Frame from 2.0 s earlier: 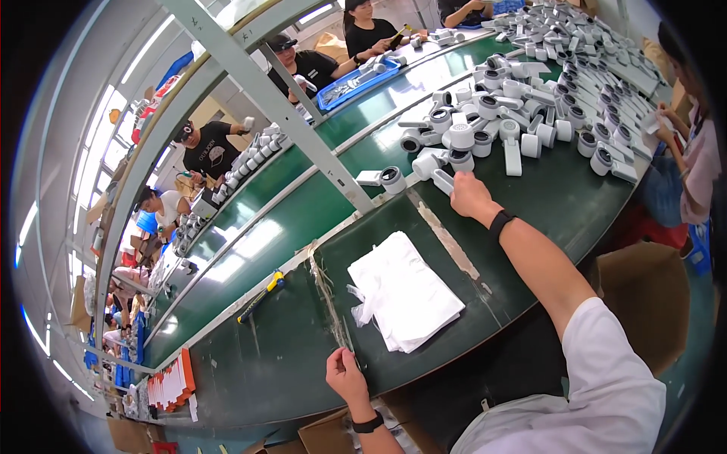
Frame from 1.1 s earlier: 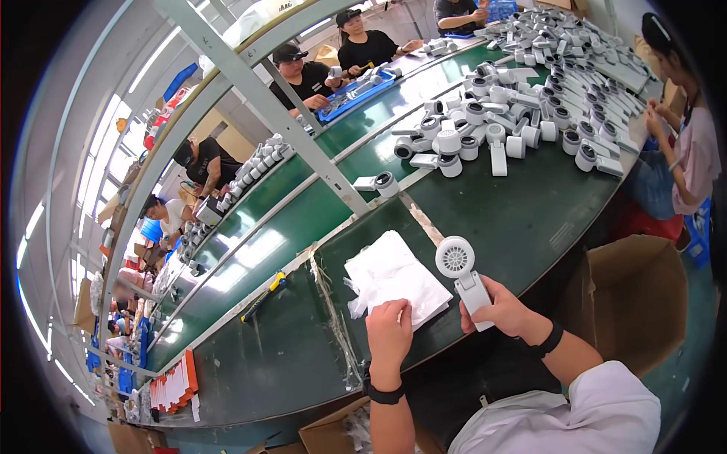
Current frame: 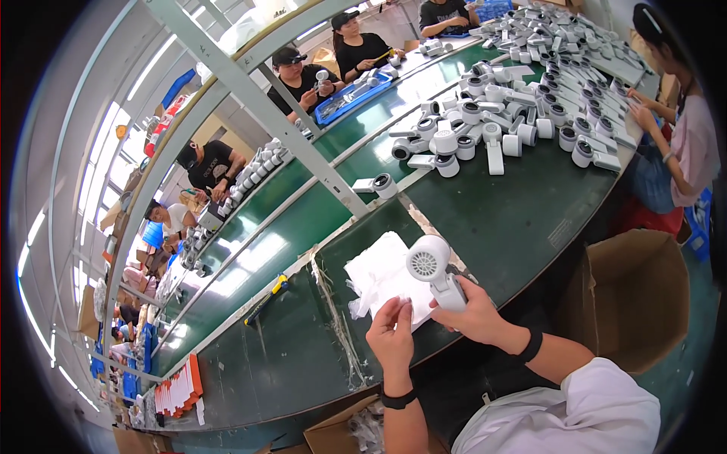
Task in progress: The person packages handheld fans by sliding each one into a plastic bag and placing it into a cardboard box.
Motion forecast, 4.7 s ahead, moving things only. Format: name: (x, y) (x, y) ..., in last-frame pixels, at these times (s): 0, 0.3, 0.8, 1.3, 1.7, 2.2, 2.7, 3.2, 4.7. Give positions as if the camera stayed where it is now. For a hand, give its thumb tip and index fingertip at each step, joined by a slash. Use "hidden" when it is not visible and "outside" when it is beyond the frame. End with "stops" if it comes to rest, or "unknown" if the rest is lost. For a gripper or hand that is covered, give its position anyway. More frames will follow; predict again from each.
white handheld fan: (435, 272) (423, 265) (451, 260) (453, 339) (430, 336) (427, 339) (437, 318) (427, 296) (281, 358)
clear plastic bag: (392, 284) (393, 289) (398, 289) (400, 289) (399, 292) (399, 293) (408, 300) (432, 304) (279, 355)
left hand: (406, 306)/(397, 297) (410, 312)/(399, 301) (391, 314)/(387, 308) (412, 300)/(411, 298) (403, 314)/(403, 309) (405, 313)/(407, 309) (421, 313)/(417, 307) (430, 350)/(419, 334) (296, 368)/(275, 370)
right hand: (435, 314)/(437, 294) (418, 307)/(424, 288) (443, 300)/(448, 282) (481, 348)/(459, 308) (459, 346)/(431, 305) (455, 344)/(424, 300) (449, 336)/(433, 293) (440, 320)/(436, 288) (487, 212)/(493, 200)

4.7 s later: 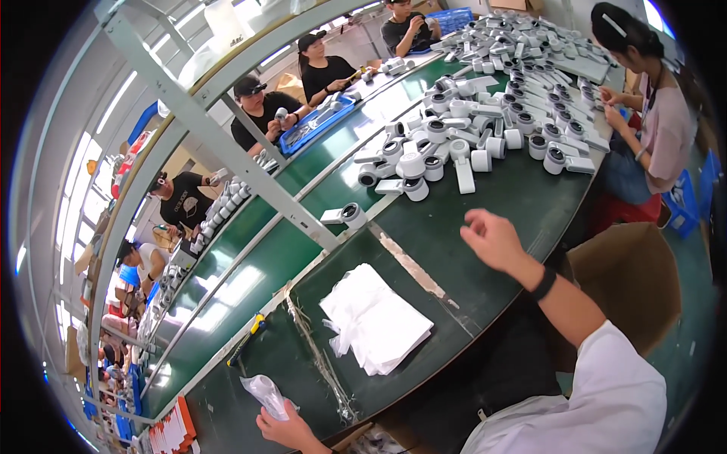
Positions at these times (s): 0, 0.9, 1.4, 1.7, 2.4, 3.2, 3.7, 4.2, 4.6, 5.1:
white handheld fan: (462, 162) (468, 184) (442, 297) (426, 301) (407, 291) (422, 289) (421, 360) (408, 337) (396, 320) (401, 319)
clear plastic bag: hidden hidden hidden (376, 313) (375, 320) (379, 316) (379, 317) (377, 320) (389, 325) (399, 325)
left hand: (285, 406)/(264, 409) (406, 340)/(394, 339) (397, 331)/(392, 331) (389, 329)/(380, 323) (382, 333)/(370, 325) (375, 332)/(371, 325) (375, 327)/(379, 320) (372, 333)/(375, 326) (426, 343)/(421, 334) (394, 370)/(390, 356)
right hand: (463, 233)/(468, 219) (483, 224)/(466, 202) (449, 332)/(436, 318) (425, 338)/(422, 322) (400, 331)/(405, 313) (423, 317)/(424, 304) (444, 358)/(421, 310) (425, 345)/(408, 321) (415, 334)/(411, 299) (412, 334)/(406, 323)

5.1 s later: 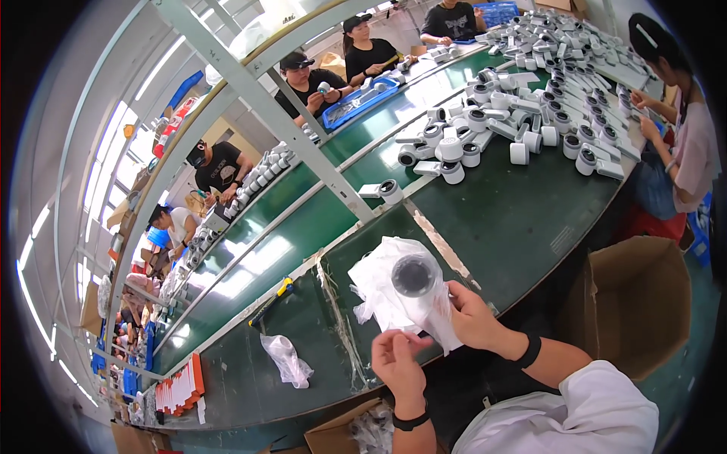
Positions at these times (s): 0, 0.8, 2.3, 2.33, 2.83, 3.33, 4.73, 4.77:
white handheld fan: (426, 289) (339, 340) (278, 369) stops
white handheld fan: (383, 191) (383, 191) (383, 191) (383, 191) (384, 182) (447, 306) (468, 284) (468, 284)
clear plastic bag: (423, 297) (353, 336) (278, 369) stops
left hand: (412, 339)/(410, 326) (372, 363)/(362, 349) (370, 353)/(369, 353) (370, 353)/(369, 354) (370, 355)/(370, 356) (400, 359)/(389, 337) (407, 304)/(404, 300) (406, 304)/(403, 299)
right hand: (434, 307)/(429, 297) (436, 332)/(430, 328) (407, 205)/(416, 180) (402, 205)/(411, 178) (396, 193)/(396, 166) (467, 305)/(442, 254) (474, 320)/(473, 296) (473, 320)/(472, 296)

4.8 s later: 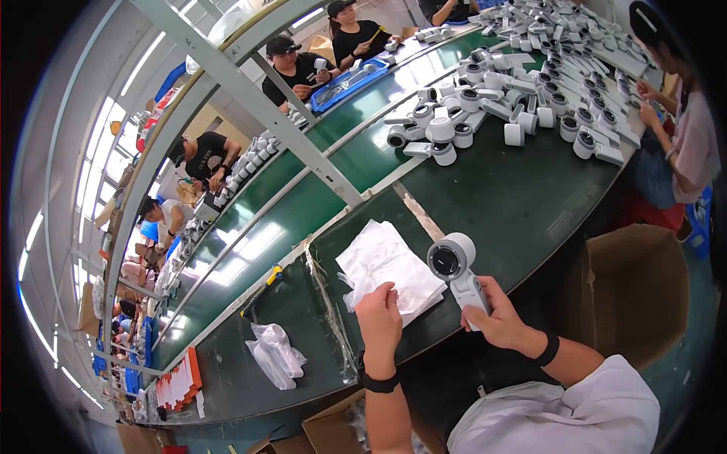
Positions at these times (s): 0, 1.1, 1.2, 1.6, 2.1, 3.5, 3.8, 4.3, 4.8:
white handheld fan: (459, 272) (452, 245) (455, 245) (458, 330) (434, 304) (313, 358) (249, 400) (260, 368) (260, 373)
clear plastic bag: (392, 270) (394, 277) (396, 276) (400, 277) (397, 281) (325, 356) (249, 399) (260, 368) (260, 373)
left hand: (395, 292)/(392, 287) (390, 301)/(386, 290) (399, 299)/(395, 289) (406, 289)/(407, 284) (399, 298)/(404, 293) (341, 380)/(331, 364) (268, 405)/(259, 406) (271, 380)/(261, 384) (372, 335)/(369, 332)
right hand: (465, 310)/(464, 285) (445, 284)/(455, 260) (449, 283)/(458, 260) (482, 336)/(465, 284) (455, 315)/(440, 286) (418, 338)/(416, 334) (436, 327)/(436, 323) (437, 326)/(438, 323) (451, 228)/(453, 226)

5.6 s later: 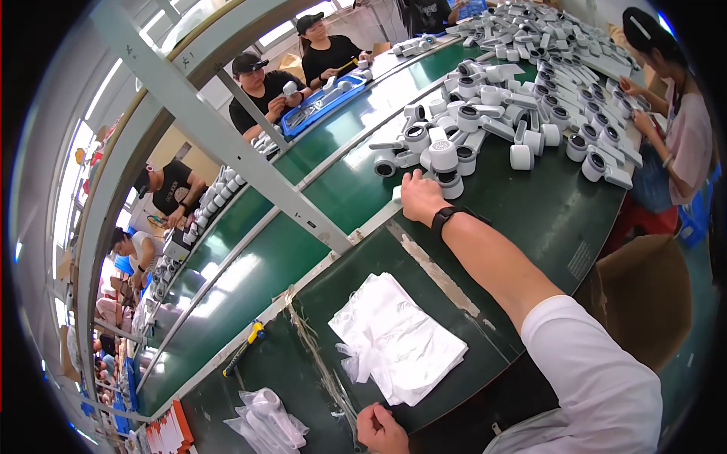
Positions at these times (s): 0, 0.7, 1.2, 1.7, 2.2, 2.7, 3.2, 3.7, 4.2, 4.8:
white handheld fan: (436, 188) (467, 228) (473, 243) (486, 331) (472, 342) (474, 336) (502, 334) (485, 396) (470, 378) (466, 350)
clear plastic bag: hidden hidden hidden (401, 336) (398, 335) (415, 355) (425, 355) (426, 351) (426, 359) (472, 352)
left hand: (377, 408)/(377, 407) (390, 388)/(387, 384) (418, 362)/(413, 360) (396, 357)/(390, 353) (402, 354)/(394, 350) (425, 373)/(420, 366) (428, 372)/(422, 367) (438, 369)/(439, 362) (436, 381)/(435, 379) (512, 418)/(512, 412)
right hand: (411, 199)/(413, 177) (468, 260)/(462, 239) (478, 262)/(470, 251) (477, 374)/(468, 344) (465, 381)/(465, 363) (456, 378)/(470, 340) (492, 375)/(494, 339) (509, 397)/(489, 335) (490, 389)/(470, 345) (476, 373)/(464, 341)

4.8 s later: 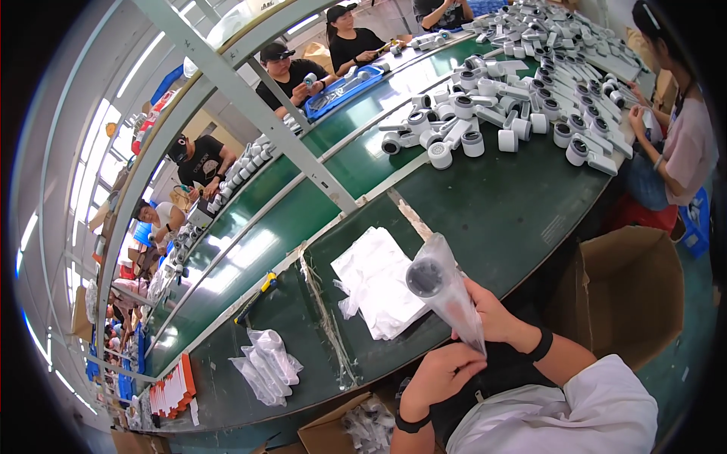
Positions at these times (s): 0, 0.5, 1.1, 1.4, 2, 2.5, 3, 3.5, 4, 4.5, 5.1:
white handheld fan: (441, 293) (417, 313) (259, 407) (245, 400) (246, 388) stops
white handheld fan: (446, 148) (446, 148) (446, 148) (446, 148) (446, 148) (446, 148) (431, 173) (450, 248) (464, 273) stops
clear plastic bag: (445, 295) (423, 318) (262, 400) (243, 399) (246, 388) stops
left hand: (481, 366)/(481, 358) (446, 341)/(434, 320) (283, 417)/(274, 415) (257, 411)/(252, 415) (316, 367)/(312, 362) (354, 346)/(354, 345) (354, 348)/(355, 348) (422, 304)/(419, 295) (406, 311)/(399, 312) (394, 305)/(393, 306) (383, 301)/(381, 298)
right hand: (448, 314)/(442, 289) (434, 326)/(431, 307) (430, 346)/(430, 341) (430, 337)/(431, 333) (447, 302)/(446, 297) (457, 174)/(453, 151) (448, 178)/(441, 163) (450, 270)/(444, 262) (458, 290)/(454, 281) stops

